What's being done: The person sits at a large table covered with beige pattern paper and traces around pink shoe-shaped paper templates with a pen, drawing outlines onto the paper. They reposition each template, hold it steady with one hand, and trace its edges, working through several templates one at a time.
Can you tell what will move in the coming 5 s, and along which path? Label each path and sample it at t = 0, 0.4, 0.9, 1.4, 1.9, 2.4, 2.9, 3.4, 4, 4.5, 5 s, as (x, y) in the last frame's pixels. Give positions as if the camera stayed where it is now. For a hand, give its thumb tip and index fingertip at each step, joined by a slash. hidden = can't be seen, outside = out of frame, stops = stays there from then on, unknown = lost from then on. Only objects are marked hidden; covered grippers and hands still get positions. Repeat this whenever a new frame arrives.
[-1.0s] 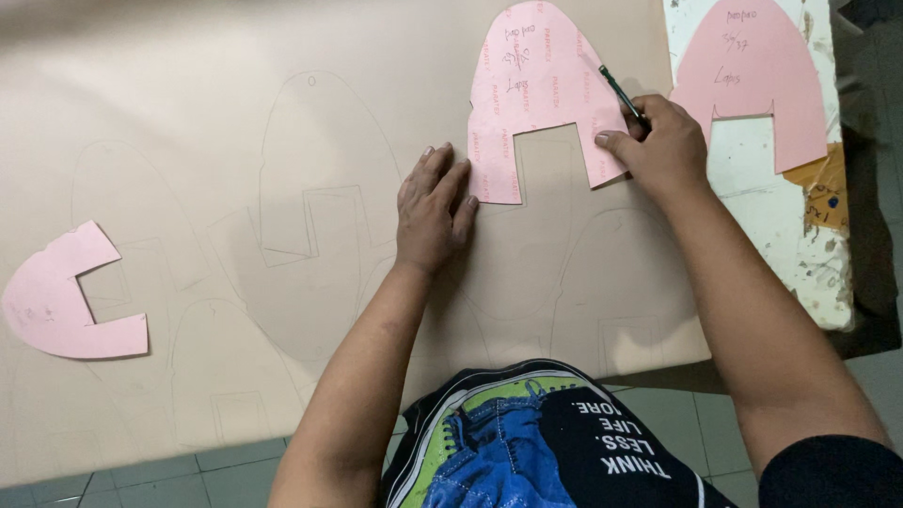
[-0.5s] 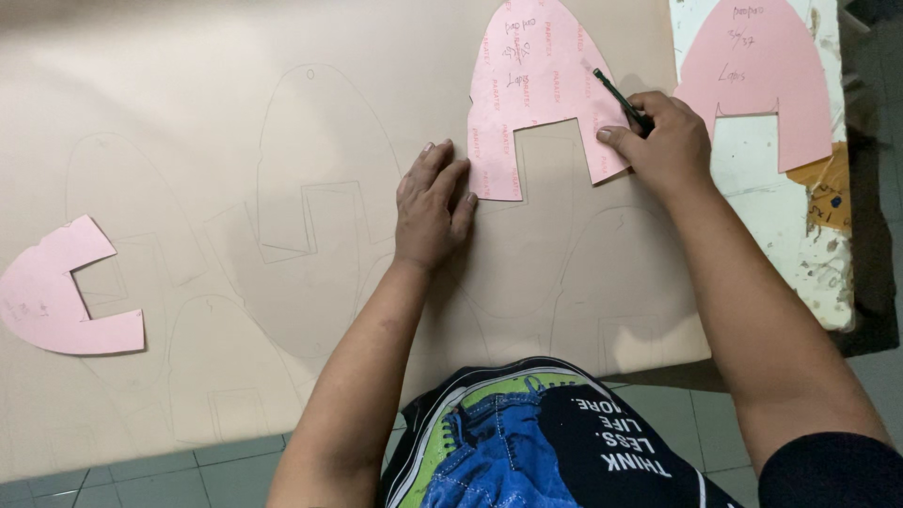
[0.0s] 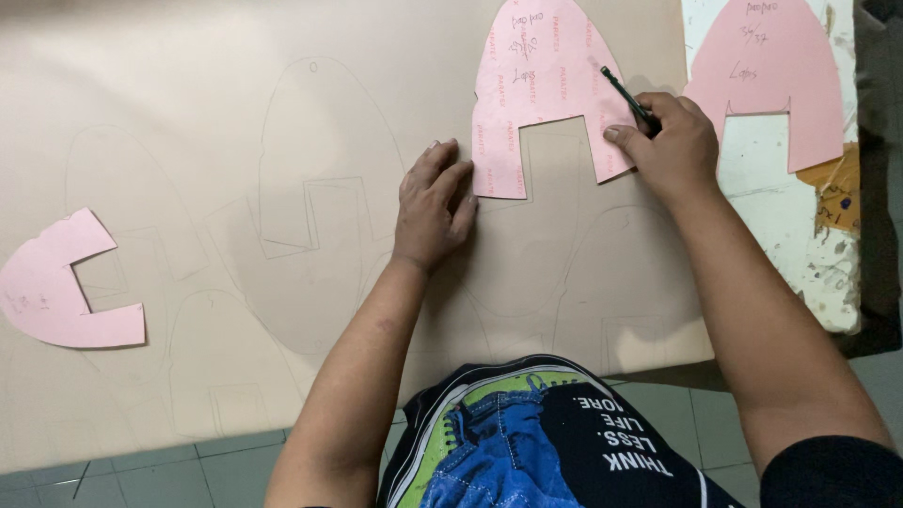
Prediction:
right hand: (599, 130)/(632, 103) (599, 130)/(628, 101) (598, 128)/(632, 108) (601, 132)/(636, 118) (603, 132)/(639, 123) (604, 133)/(639, 129) (605, 135)/(641, 132) (605, 136)/(635, 126) (602, 134)/(636, 124) (602, 137)/(636, 130) (604, 136)/(645, 131)

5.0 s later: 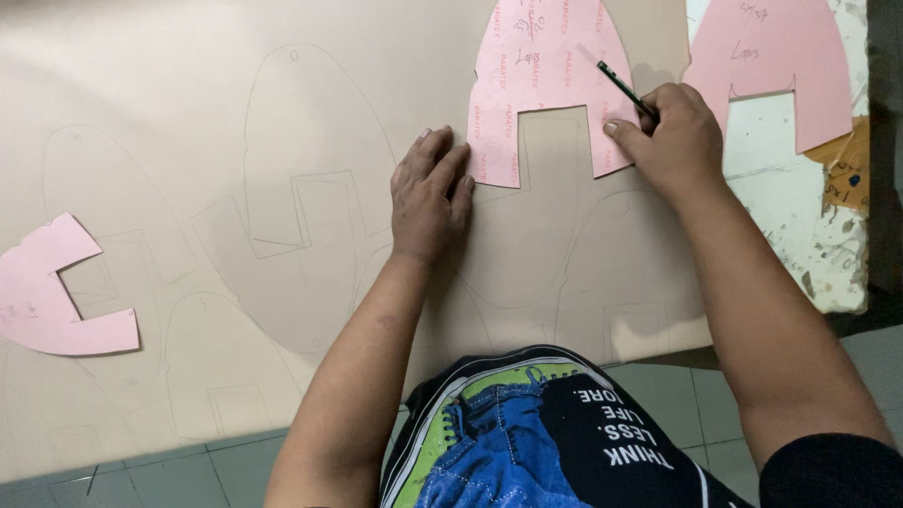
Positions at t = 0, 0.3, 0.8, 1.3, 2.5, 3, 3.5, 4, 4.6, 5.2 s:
dark green pen: (628, 92) (627, 94) (624, 103) (634, 98) (661, 81) (643, 71) (479, 129) (494, 44) outside outside
left hand: (468, 180)/(464, 149) (471, 177)/(468, 148) (469, 180)/(459, 142) (471, 186)/(468, 157) (482, 175)/(478, 157) (569, 175)/(529, 114) (592, 174)/(581, 129) (589, 184)/(563, 121) (581, 173)/(578, 107) (582, 130)/(574, 81)
right hand: (600, 121)/(642, 115) (605, 121)/(643, 112) (607, 123)/(642, 113) (618, 117)/(639, 104) (633, 128)/(643, 89) (623, 106)/(639, 82) (466, 146)/(473, 149) (469, 61)/(479, 63) outside outside

